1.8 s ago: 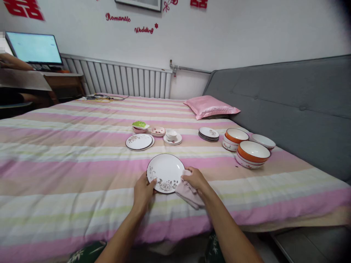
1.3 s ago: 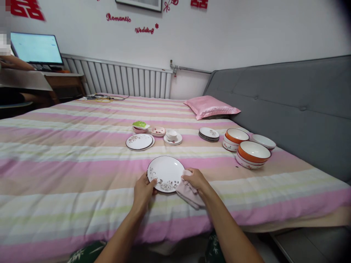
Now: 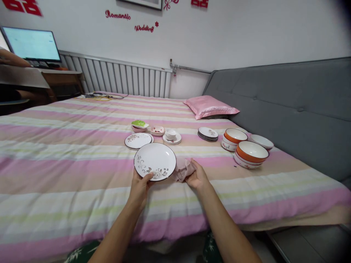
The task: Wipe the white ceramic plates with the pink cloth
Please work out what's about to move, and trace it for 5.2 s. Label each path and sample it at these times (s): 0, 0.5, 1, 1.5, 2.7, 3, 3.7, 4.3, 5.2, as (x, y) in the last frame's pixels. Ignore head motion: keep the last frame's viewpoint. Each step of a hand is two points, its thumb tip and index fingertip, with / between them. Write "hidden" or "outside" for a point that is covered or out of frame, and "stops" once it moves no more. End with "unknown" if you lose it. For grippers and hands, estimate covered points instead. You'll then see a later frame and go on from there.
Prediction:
white floral plate with dark rim: (155, 161) (155, 161) (157, 161) (158, 164) (164, 164) (164, 163) (166, 162) (161, 172) (161, 175)
pink cloth: (184, 169) (182, 166) (184, 166) (181, 168) (179, 172) (180, 173) (178, 178) (176, 182) (177, 181)
left hand: (155, 172)/(143, 159) (155, 171)/(142, 159) (156, 172)/(144, 158) (159, 173)/(146, 160) (162, 176)/(151, 160) (161, 175)/(149, 160) (162, 175)/(152, 160) (147, 180)/(150, 163) (139, 162)/(151, 167)
right hand: (189, 159)/(187, 161) (183, 165)/(183, 162) (196, 154)/(180, 154) (196, 156)/(175, 157) (177, 163)/(186, 151) (177, 163)/(177, 159) (171, 170)/(173, 166) (169, 179)/(170, 170) (170, 177)/(171, 171)

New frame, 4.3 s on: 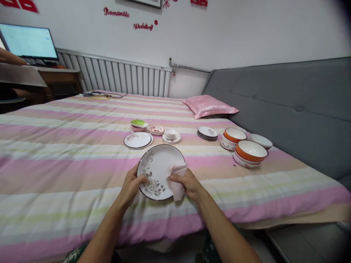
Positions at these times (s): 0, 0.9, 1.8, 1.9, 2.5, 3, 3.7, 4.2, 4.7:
white floral plate with dark rim: (162, 172) (161, 174) (161, 162) (162, 162) (168, 168) (167, 204) (166, 169) (168, 167) (168, 180)
pink cloth: (177, 181) (178, 181) (173, 175) (174, 175) (183, 171) (182, 190) (178, 175) (180, 173) (185, 178)
left hand: (147, 179)/(150, 162) (139, 162)/(152, 167) (161, 173)/(158, 168) (163, 173)/(159, 168) (163, 178)/(161, 171) (152, 204)/(160, 188) (166, 177)/(161, 170) (165, 176)/(158, 167) (162, 186)/(162, 172)
right hand: (170, 178)/(171, 170) (171, 176)/(172, 170) (172, 170)/(173, 162) (173, 169)/(174, 162) (180, 164)/(182, 157) (174, 187)/(170, 175) (176, 164)/(177, 163) (180, 162)/(181, 159) (180, 165)/(180, 160)

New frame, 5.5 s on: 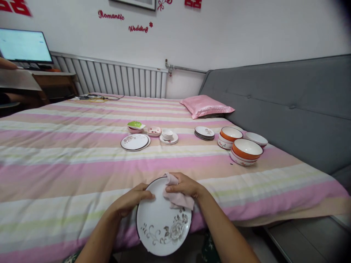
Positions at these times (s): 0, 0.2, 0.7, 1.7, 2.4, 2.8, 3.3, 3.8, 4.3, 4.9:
white floral plate with dark rim: (164, 216) (163, 195) (164, 168) (167, 182) (166, 190) stops
pink cloth: (178, 195) (179, 186) (176, 176) (182, 179) (178, 184) (176, 183) (178, 174) (163, 183) (163, 179) (171, 177)
left hand: (156, 197)/(160, 192) (146, 173)/(156, 178) (161, 177)/(154, 169) (158, 186)/(154, 169) (155, 179)/(157, 174) (156, 178)/(157, 174) (157, 179)/(158, 175) (156, 179)/(157, 177) stops
right hand: (168, 193)/(162, 184) (172, 174)/(170, 172) (176, 164)/(177, 164) (177, 166)/(177, 161) (172, 171)/(173, 168) (175, 168)/(172, 165) (181, 161)/(178, 160) (161, 179)/(163, 164) (158, 186)/(161, 168) (155, 194)/(159, 172)

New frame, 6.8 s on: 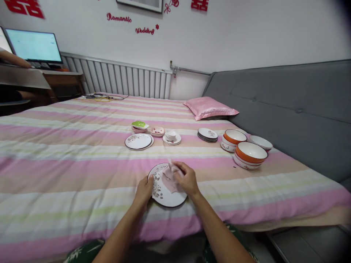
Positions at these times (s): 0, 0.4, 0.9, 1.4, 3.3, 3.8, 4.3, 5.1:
white floral plate with dark rim: (168, 185) (168, 185) (169, 186) (169, 186) hidden hidden (188, 138) (204, 126)
pink cloth: (172, 179) (168, 172) (159, 173) (159, 193) (178, 163) (197, 148) (205, 151) (201, 150)
right hand: (174, 172)/(172, 163) (160, 186)/(163, 169) (157, 186)/(156, 169) (156, 206)/(150, 186) (181, 166)/(178, 160) (195, 141)/(193, 142) (202, 141)/(198, 143) (202, 143)/(197, 146)

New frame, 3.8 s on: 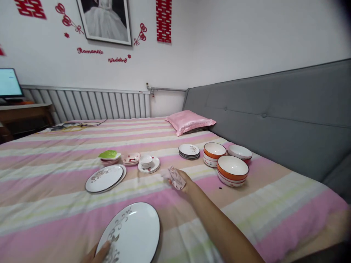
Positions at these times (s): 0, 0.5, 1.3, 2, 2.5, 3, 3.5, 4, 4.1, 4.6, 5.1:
white floral plate with dark rim: hidden (162, 168) (184, 145) (185, 146) (187, 148) (190, 150) stops
white floral plate with dark rim: (104, 178) (104, 178) (104, 178) (104, 178) (104, 178) (104, 178) (104, 178) (104, 180) (103, 181) (98, 183) (103, 193)
pink cloth: (175, 179) (187, 180) (181, 179) (181, 180) (180, 179) (180, 179) (183, 182) stops
right hand: (172, 170)/(170, 172) (182, 167)/(178, 170) (181, 170)/(177, 173) (180, 172)/(178, 175) unknown

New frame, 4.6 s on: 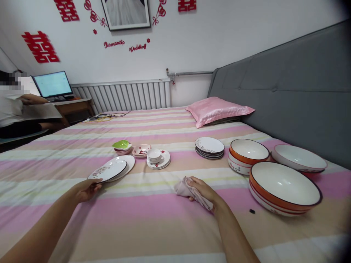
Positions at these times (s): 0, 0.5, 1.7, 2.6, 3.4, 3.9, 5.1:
white floral plate with dark rim: (108, 171) (109, 182) (172, 187) (130, 173) (135, 190) (136, 193) (124, 178)
pink cloth: (190, 191) (191, 191) (175, 171) (107, 173) (143, 173) (135, 181) (126, 196)
left hand: (104, 179)/(100, 179) (99, 195)/(96, 193) (159, 179)/(165, 175) (98, 181)/(116, 174) (106, 184)/(121, 179) (107, 186)/(122, 179) (100, 187)/(112, 176)
right hand: (186, 181)/(185, 183) (186, 181)/(185, 182) (169, 185)/(174, 169) (99, 195)/(100, 182) (138, 174)/(147, 158) (138, 171)/(138, 162) (126, 182)/(130, 179)

